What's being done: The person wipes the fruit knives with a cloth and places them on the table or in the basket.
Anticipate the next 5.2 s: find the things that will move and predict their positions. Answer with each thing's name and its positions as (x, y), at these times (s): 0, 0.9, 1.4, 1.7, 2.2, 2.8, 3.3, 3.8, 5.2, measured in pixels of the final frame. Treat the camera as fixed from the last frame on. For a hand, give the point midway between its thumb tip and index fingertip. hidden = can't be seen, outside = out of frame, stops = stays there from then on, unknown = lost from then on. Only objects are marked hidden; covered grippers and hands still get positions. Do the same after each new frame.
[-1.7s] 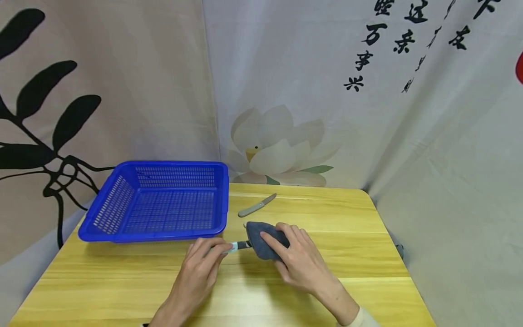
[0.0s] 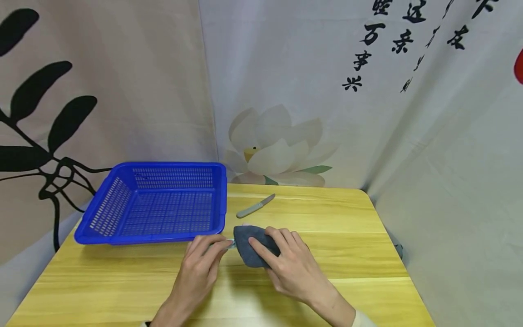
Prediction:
light blue-handled fruit knife: (232, 243) (234, 242) (233, 242) (231, 241) (230, 241) (227, 240) (220, 237) (204, 229) (167, 206)
dark grey cloth: (254, 245) (259, 239) (263, 236) (264, 235) (269, 234) (277, 232) (283, 235) (290, 240) (294, 243)
left hand: (225, 246) (223, 246) (221, 245) (220, 245) (219, 245) (216, 245) (207, 243) (191, 234) (156, 210)
right hand: (254, 252) (257, 244) (261, 240) (263, 240) (267, 238) (273, 238) (278, 240) (284, 243) (286, 247)

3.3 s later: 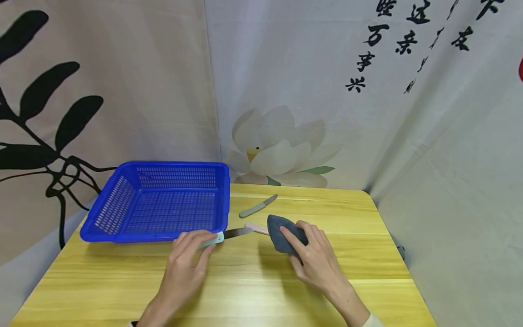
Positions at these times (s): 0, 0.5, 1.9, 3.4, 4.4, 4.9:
light blue-handled fruit knife: (223, 235) (208, 227) (172, 205) (166, 201) stops
dark grey cloth: (286, 234) (293, 239) (297, 243) (301, 243) (323, 242) (331, 244)
left hand: (211, 242) (195, 233) (160, 209) (181, 194) (255, 212) (274, 229)
right hand: (281, 239) (287, 242) (289, 246) (294, 247) (315, 244) (321, 246)

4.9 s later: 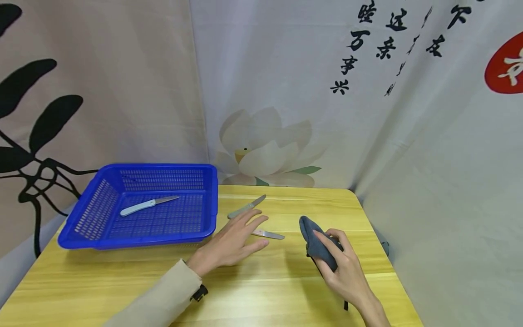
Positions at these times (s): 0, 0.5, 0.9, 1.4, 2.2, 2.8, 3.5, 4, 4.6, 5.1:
pink-handled fruit knife: (261, 233) (261, 233) (261, 233) (261, 232) (254, 236) (247, 239) (241, 239) (238, 241) (239, 238) (235, 237)
dark grey cloth: (319, 242) (318, 244) (318, 245) (317, 247) (314, 246) (302, 244) (267, 244) (261, 240) (276, 233) (283, 228)
left hand: (263, 229) (256, 229) (253, 232) (251, 228) (245, 235) (238, 241) (233, 242) (234, 241) (231, 242) (225, 240)
right hand: (309, 244) (308, 246) (309, 248) (308, 249) (305, 248) (293, 246) (262, 248) (256, 247) (272, 240) (277, 235)

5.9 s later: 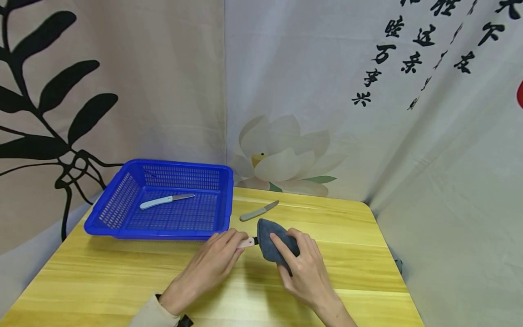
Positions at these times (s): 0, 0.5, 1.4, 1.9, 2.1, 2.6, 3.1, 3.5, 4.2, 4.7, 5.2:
dark grey cloth: (277, 243) (278, 242) (288, 239) (289, 239) (289, 238) (299, 234) (288, 237) (272, 244) (282, 240) (292, 236) (296, 235)
right hand: (271, 247) (272, 248) (283, 244) (283, 244) (284, 243) (294, 239) (282, 243) (267, 250) (277, 245) (287, 241) (292, 241)

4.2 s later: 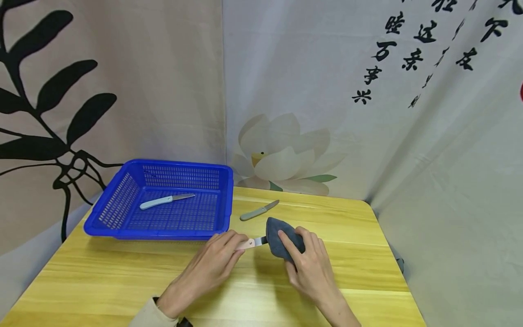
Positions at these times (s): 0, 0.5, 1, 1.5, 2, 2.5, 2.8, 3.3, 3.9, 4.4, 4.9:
dark grey cloth: (284, 239) (293, 235) (298, 234) (290, 237) (287, 241) (292, 238) (301, 231) (280, 237) (271, 241) (278, 236) (286, 233)
right hand: (279, 244) (288, 240) (293, 239) (284, 243) (282, 246) (286, 244) (295, 236) (275, 242) (267, 246) (273, 241) (281, 237)

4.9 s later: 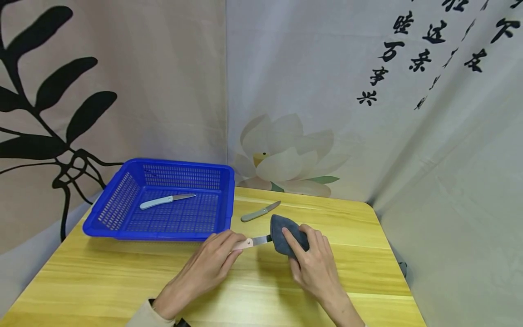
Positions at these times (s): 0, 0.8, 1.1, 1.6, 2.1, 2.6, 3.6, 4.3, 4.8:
pink-handled fruit knife: (251, 243) (247, 240) (248, 242) (244, 245) (250, 243) (248, 244) (250, 239) (247, 255) (255, 246)
dark grey cloth: (288, 236) (301, 232) (284, 241) (268, 249) (277, 244) (287, 237) (300, 233) (270, 253) (282, 240)
right hand: (283, 240) (296, 238) (279, 247) (263, 255) (272, 248) (283, 241) (293, 237) (265, 257) (278, 244)

